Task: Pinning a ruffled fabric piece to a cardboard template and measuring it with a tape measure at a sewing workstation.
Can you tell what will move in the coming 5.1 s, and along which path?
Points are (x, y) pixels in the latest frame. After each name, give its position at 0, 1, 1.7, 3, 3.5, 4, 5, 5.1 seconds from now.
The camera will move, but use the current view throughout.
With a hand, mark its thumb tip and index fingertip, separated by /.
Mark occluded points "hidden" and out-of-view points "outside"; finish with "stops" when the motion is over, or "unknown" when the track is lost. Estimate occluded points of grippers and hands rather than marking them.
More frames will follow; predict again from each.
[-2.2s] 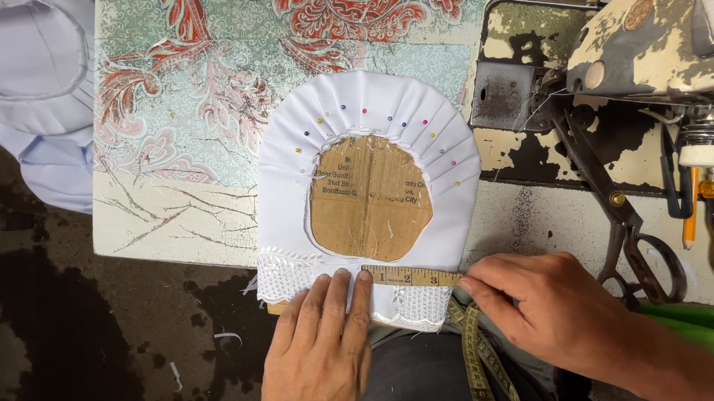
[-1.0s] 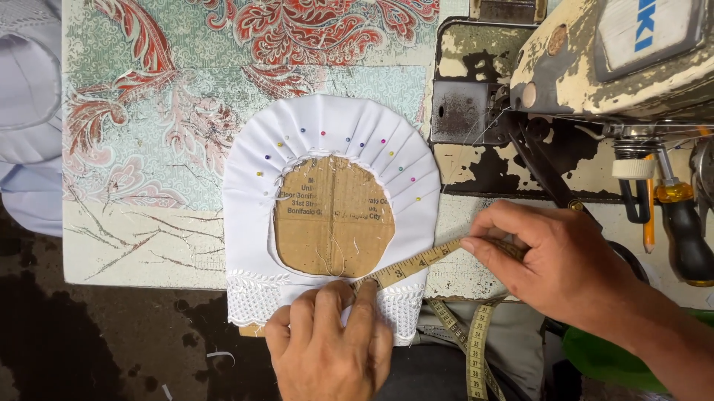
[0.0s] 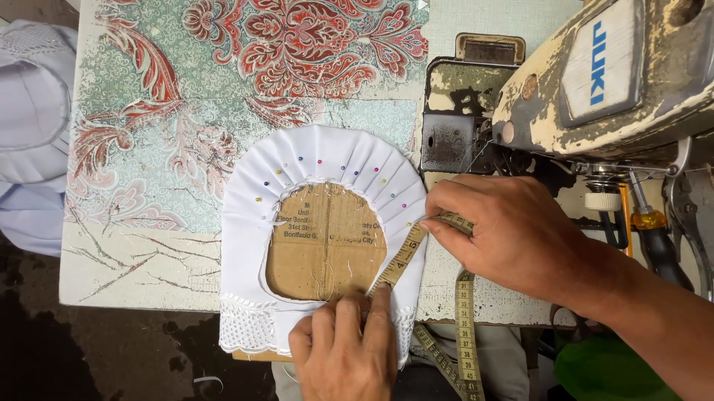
yellow tape measure: (413, 239) (401, 230) (398, 228) (391, 212) (387, 196) (381, 187) (384, 194) (385, 194)
left hand: (378, 303)/(381, 287) (408, 313)/(396, 274) (406, 306)/(397, 291) (419, 298)/(397, 237) (424, 302)/(396, 234) (422, 300)/(403, 235) (413, 300)/(396, 252) (417, 303)/(399, 237)
right hand: (429, 223)/(439, 216) (404, 219)/(418, 208) (399, 217)/(408, 209) (393, 204)/(406, 202) (378, 180)/(389, 177) (377, 173)/(372, 167) (352, 163)/(354, 165) (356, 155)/(346, 160)

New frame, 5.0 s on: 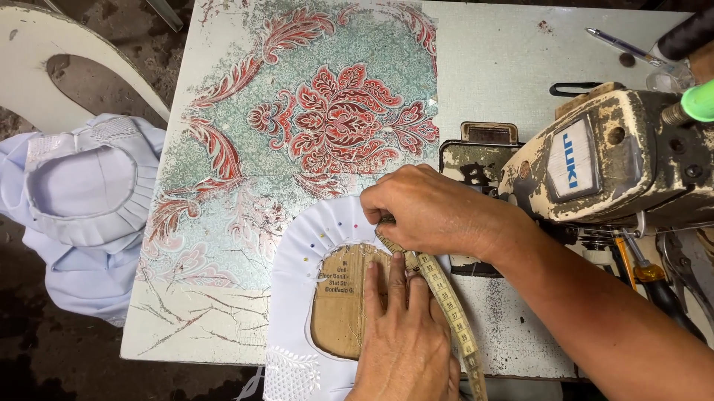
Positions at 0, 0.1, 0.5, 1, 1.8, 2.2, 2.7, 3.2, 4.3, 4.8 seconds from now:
white ruffled fabric pinned on cardboard template: (350, 301) (350, 301) (350, 301) (350, 301) (350, 301) (368, 313) (369, 293) (376, 303) (361, 303) (386, 321)
yellow tape measure: (407, 252) (408, 251) (405, 246) (397, 247) outside stops
left hand: (444, 349)/(425, 304) (448, 353)/(427, 290) (450, 327)/(446, 274) (430, 323)/(433, 308) (274, 354)/(273, 318) (294, 360)/(299, 338) (326, 342)/(305, 327) outside/(351, 353) outside/(344, 387) unknown
right hand: (387, 227)/(389, 228) (391, 220)/(382, 224) (383, 210)/(373, 223) (383, 208)/(372, 224) outside (451, 374)/(454, 333) outside/(421, 348) outside/(471, 391) outside/(466, 397) outside

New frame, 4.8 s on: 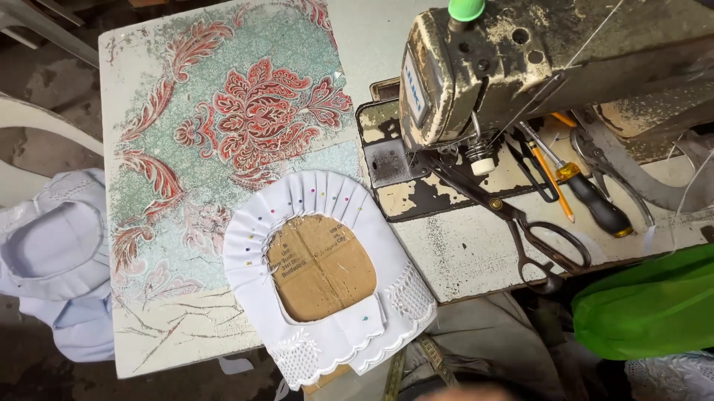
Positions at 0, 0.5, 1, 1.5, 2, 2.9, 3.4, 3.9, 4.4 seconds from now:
white ruffled fabric pinned on cardboard template: (324, 275) (324, 275) (324, 275) (321, 267) (320, 264) (317, 267) (328, 246) (342, 227) (342, 227)
yellow tape measure: (431, 354) (422, 355) outside (428, 365) (436, 380) (419, 375) (450, 322) (371, 326) (308, 283)
right hand: outside/(427, 391) outside outside (416, 320)/(393, 310) (388, 320)/(395, 327) (401, 352)/(400, 323) (453, 264)/(466, 288) (395, 337)/(396, 330) (326, 323)/(330, 287)

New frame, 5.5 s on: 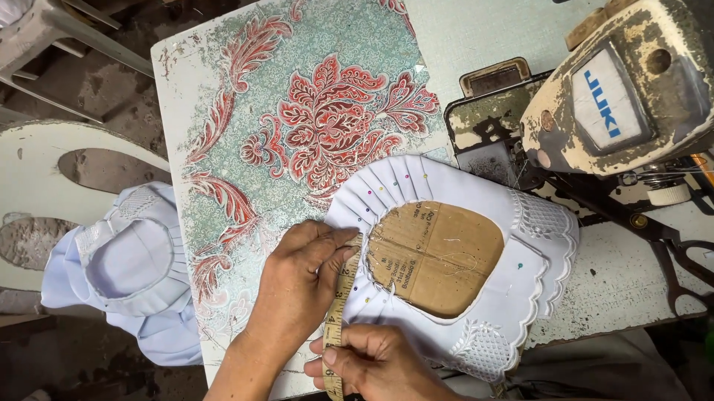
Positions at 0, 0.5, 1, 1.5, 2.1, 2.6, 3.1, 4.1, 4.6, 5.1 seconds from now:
yellow tape measure: (336, 317) (339, 319) (345, 320) (347, 313) (357, 315) (365, 320) (370, 323) (391, 320) (400, 326) (412, 327)
left hand: (349, 248)/(355, 230) (351, 250)/(358, 229) (353, 251)/(348, 246) (344, 260)/(356, 234) (355, 258)/(353, 245) (352, 264)/(366, 252) (343, 275)/(366, 247) (357, 289)/(370, 281) (373, 300)/(369, 280) (374, 296)/(365, 279)
right hand: (317, 353)/(326, 368) (328, 353)/(315, 358) (336, 353)/(347, 370) (337, 353)/(365, 368) (352, 361)/(357, 373) (370, 361)/(374, 375) (377, 356)/(393, 375) (408, 358)/(389, 343) (426, 369)/(413, 330) (452, 377)/(434, 342)

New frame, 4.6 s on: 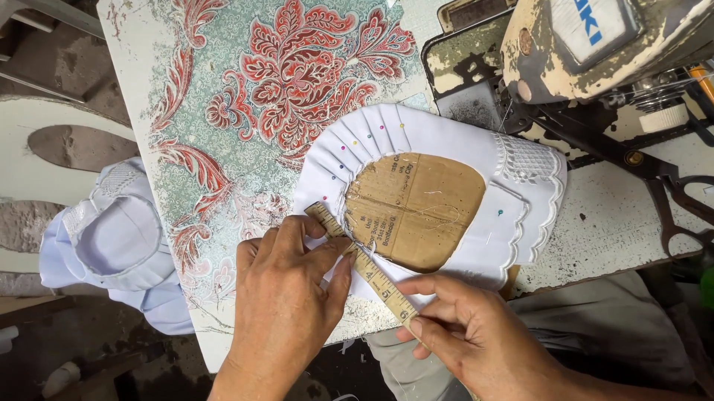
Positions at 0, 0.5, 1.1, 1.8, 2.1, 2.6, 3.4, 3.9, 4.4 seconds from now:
yellow tape measure: (383, 287) (394, 287) (397, 287) (413, 284) (419, 285) (442, 291) (468, 287) (476, 278) (481, 268)
left hand: (351, 262)/(347, 243) (353, 259)/(343, 242) (354, 270)/(366, 256) (384, 268)/(368, 248) (394, 273)/(385, 262) (411, 289)/(406, 270) (430, 290)/(429, 287) (439, 278)/(427, 295) (437, 285)/(444, 276)
right hand: (411, 328)/(398, 290) (436, 334)/(418, 301) (444, 329)/(423, 301) (465, 321)/(454, 298) (466, 316)/(461, 299) (494, 314)/(489, 297) (551, 299)/(542, 292) (563, 274)/(544, 266) (554, 251)/(535, 247)

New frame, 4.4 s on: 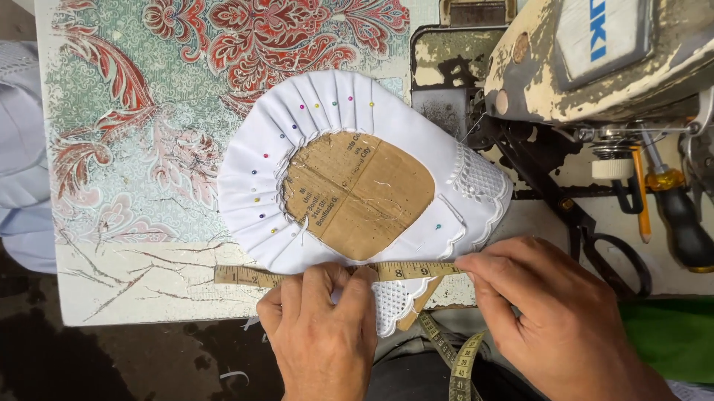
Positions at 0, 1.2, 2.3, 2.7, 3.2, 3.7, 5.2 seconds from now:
white ruffled fabric pinned on cardboard template: (361, 199) (361, 199) (361, 199) (361, 199) (361, 199) (361, 199) (335, 225)
yellow tape measure: (407, 270) (365, 251) (364, 232) (368, 230) (369, 229) (367, 227) outside
left hand: (359, 277)/(369, 269) (369, 275)/(371, 268) (372, 265)/(373, 272) (374, 268)/(374, 273) (374, 267)/(376, 272) (370, 269)/(375, 270) (321, 333)/(323, 309)
right hand: (479, 269)/(464, 261) (462, 233)/(448, 229) (454, 220)/(434, 209) (454, 217)/(432, 208) (455, 216)/(432, 209) (454, 214)/(432, 209) (473, 310)/(456, 275)

